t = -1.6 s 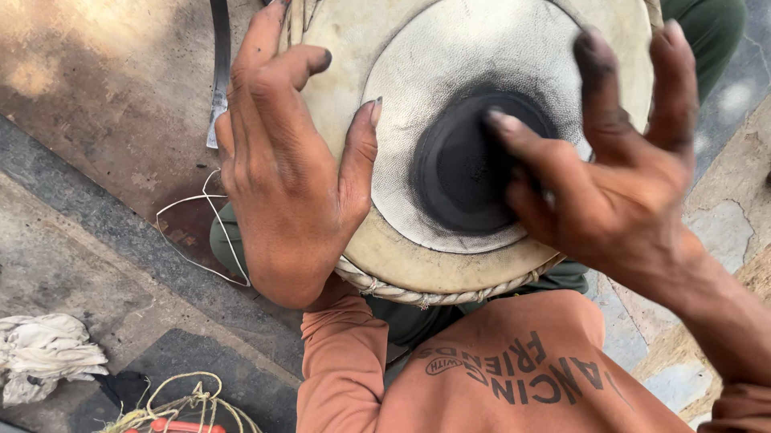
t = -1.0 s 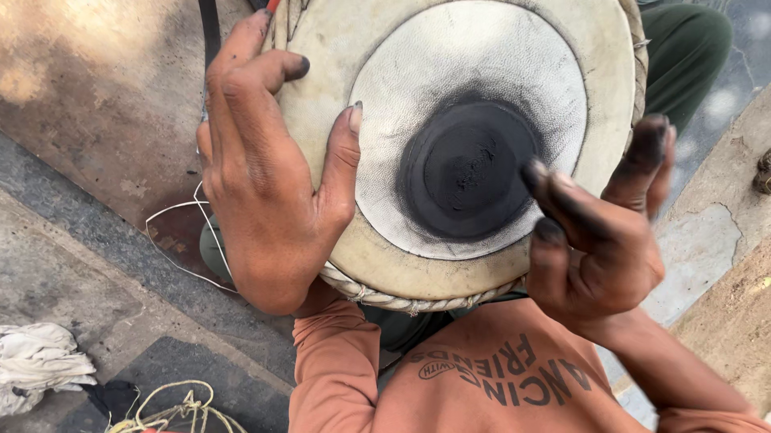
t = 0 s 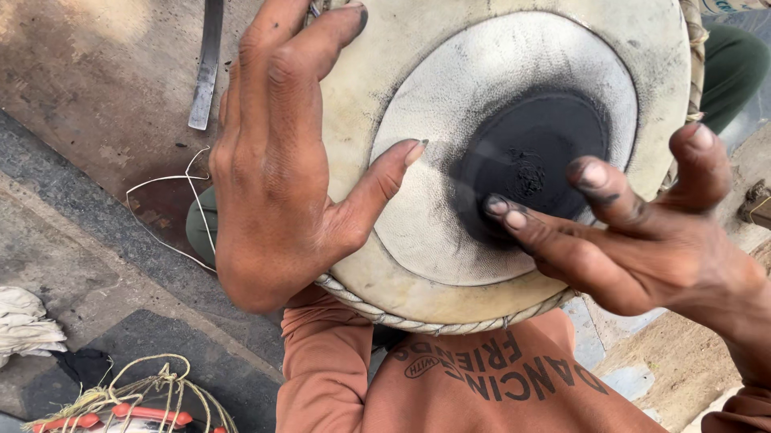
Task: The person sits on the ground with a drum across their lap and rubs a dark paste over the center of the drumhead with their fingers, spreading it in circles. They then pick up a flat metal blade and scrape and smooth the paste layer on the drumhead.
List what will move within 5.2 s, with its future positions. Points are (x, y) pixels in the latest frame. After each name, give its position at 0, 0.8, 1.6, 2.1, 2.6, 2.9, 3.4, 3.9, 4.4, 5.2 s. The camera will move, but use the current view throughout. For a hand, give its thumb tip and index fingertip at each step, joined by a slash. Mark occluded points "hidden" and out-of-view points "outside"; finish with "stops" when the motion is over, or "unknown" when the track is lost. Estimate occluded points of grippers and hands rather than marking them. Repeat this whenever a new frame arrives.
laced hand drum with black center: (500, 147) (507, 150) (513, 146) (509, 147) (503, 147) (507, 142) (526, 144) (527, 142) (524, 150) (516, 153)
left hand: (398, 159)/(338, 50) (394, 133)/(359, 72) (397, 125)/(359, 71) (396, 124)/(359, 72) (385, 131)/(359, 71) (369, 127)/(320, 67) (422, 92)/outside (417, 104)/outside (413, 99)/outside (436, 78)/outside
right hand: (550, 226)/(523, 201) (574, 207)/(576, 164) (542, 215)/(522, 179) (542, 218)/(520, 188) (528, 205)/(527, 160) (614, 212)/(638, 179) (581, 197)/(569, 164) (557, 196)/(527, 169) (558, 209)/(532, 177) (534, 197)/(521, 170)

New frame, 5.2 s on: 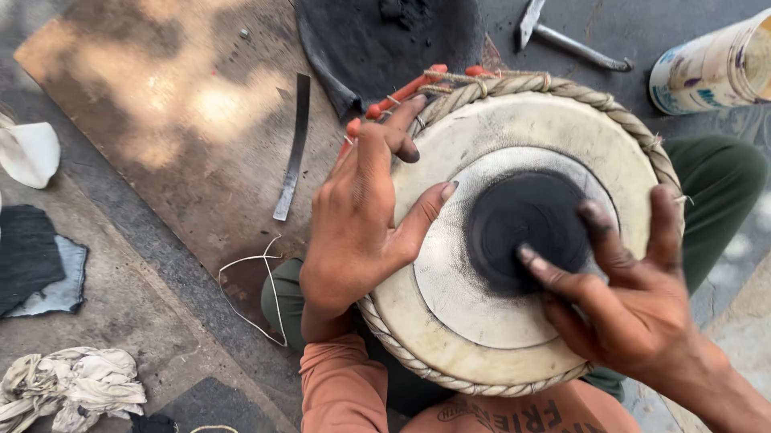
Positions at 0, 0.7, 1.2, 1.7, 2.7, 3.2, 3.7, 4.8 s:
left hand: (448, 190)/(406, 120) (433, 184)/(405, 103) (442, 195)/(403, 185) (439, 197)/(401, 194) (434, 194)/(399, 191) (437, 196)/(401, 191) (436, 189)/(400, 185) (444, 187)/(404, 188)
right hand: (548, 276)/(531, 253) (534, 239)/(514, 215) (539, 289)/(521, 264) (540, 286)/(523, 268) (527, 287)/(508, 271) (534, 278)/(518, 270) (538, 289)/(513, 271) (551, 260)/(522, 241)

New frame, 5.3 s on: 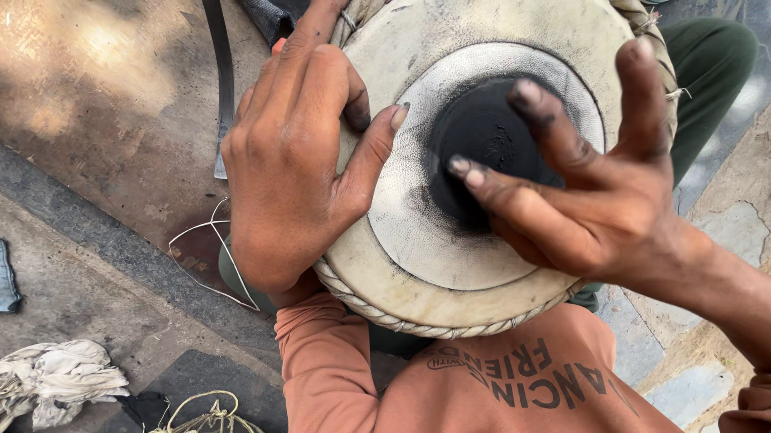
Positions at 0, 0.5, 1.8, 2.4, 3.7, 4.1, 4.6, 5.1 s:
laced hand drum with black center: (484, 162) (487, 164) (494, 178) (479, 172) (492, 176) stops
left hand: (388, 121)/(341, 119) (392, 118)/(344, 124) (419, 148)/(376, 33) (392, 131)/(376, 49) (389, 144)/(376, 70) (394, 136)/(372, 82) (395, 129)/(373, 99) (400, 129)/(376, 98)
right hand: (530, 197)/(500, 175) (527, 201)/(495, 175) (542, 215)/(512, 193) (543, 188)/(520, 168) (546, 224)/(519, 209) (551, 199)/(527, 180) (552, 198)/(527, 170) (542, 197)/(518, 157)

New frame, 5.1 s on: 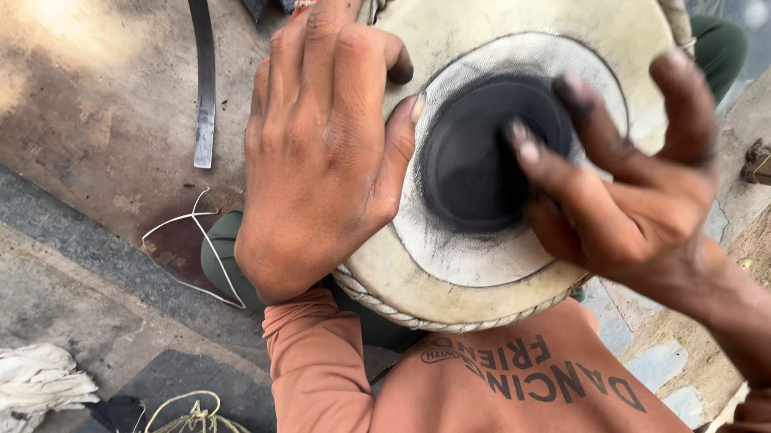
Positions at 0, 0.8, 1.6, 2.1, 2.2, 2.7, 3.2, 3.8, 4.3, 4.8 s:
laced hand drum with black center: (506, 154) (505, 154) (503, 155) (504, 157) (506, 157) (502, 155) (490, 140) (497, 136) (498, 140) (507, 138)
left hand: (405, 108)/(385, 72) (410, 107)/(388, 74) (403, 104)/(383, 80) (407, 103)/(384, 88) (408, 105)/(384, 88) (400, 106)/(381, 82) (260, 65)/(201, 35) (374, 111)/(354, 51) (381, 94)/(375, 61) (390, 84)/(374, 60)
right hand: (543, 183)/(521, 142) (510, 218)/(487, 201) (543, 184)/(518, 148) (522, 178)/(507, 152) (536, 180)/(528, 153) (545, 173)/(534, 130) (610, 131)/(622, 82) (511, 225)/(479, 202) (516, 229)/(482, 204) (504, 210)/(475, 194)

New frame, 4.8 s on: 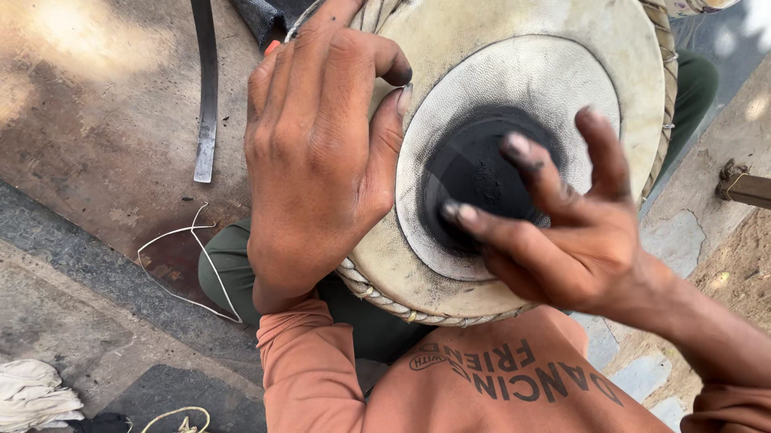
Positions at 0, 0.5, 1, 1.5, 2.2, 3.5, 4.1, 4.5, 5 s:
laced hand drum with black center: (506, 154) (502, 155) (500, 157) (500, 161) (501, 156) (495, 162) (519, 124) (507, 139) (505, 145)
left hand: (394, 101)/(380, 78) (391, 105)/(381, 82) (393, 108)/(379, 87) (392, 105)/(381, 91) (386, 103)/(381, 85) (358, 104)/(353, 76) (414, 151)/(353, 26) (399, 172)/(359, 77) (394, 168)/(347, 78)
right hand: (500, 222)/(472, 206) (482, 235)/(470, 213) (494, 242)/(479, 226) (495, 238)/(480, 227) (509, 201)/(494, 175) (571, 233)/(583, 203) (609, 195)/(615, 149) (553, 202)/(554, 157) (563, 235)/(555, 211)

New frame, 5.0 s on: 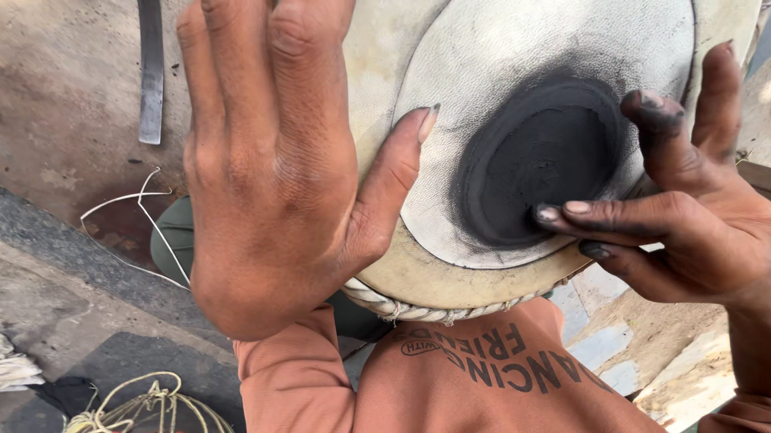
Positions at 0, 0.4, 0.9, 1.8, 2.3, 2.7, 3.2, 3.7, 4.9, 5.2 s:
laced hand drum with black center: (536, 126) (534, 128) (536, 134) (540, 121) (539, 129) (534, 134) (535, 117) (533, 115) (527, 98) (523, 99)
left hand: (387, 142)/(329, 13) (391, 143)/(336, 28) (392, 144)/(360, 47) (389, 126)/(363, 53) (384, 131)/(343, 67) (385, 130)/(345, 71) (388, 129)/(351, 73) (387, 124)/(348, 82) (387, 96)/(345, 75) (380, 93)/(340, 64)
right hand: (576, 230)/(572, 204) (579, 222)/(535, 205) (586, 232)/(568, 208) (557, 221)/(523, 208) (561, 236)/(535, 215) (565, 202)/(540, 168) (547, 211)/(521, 186) (528, 232)/(516, 211) (530, 218)/(531, 208) (557, 165)/(572, 118)

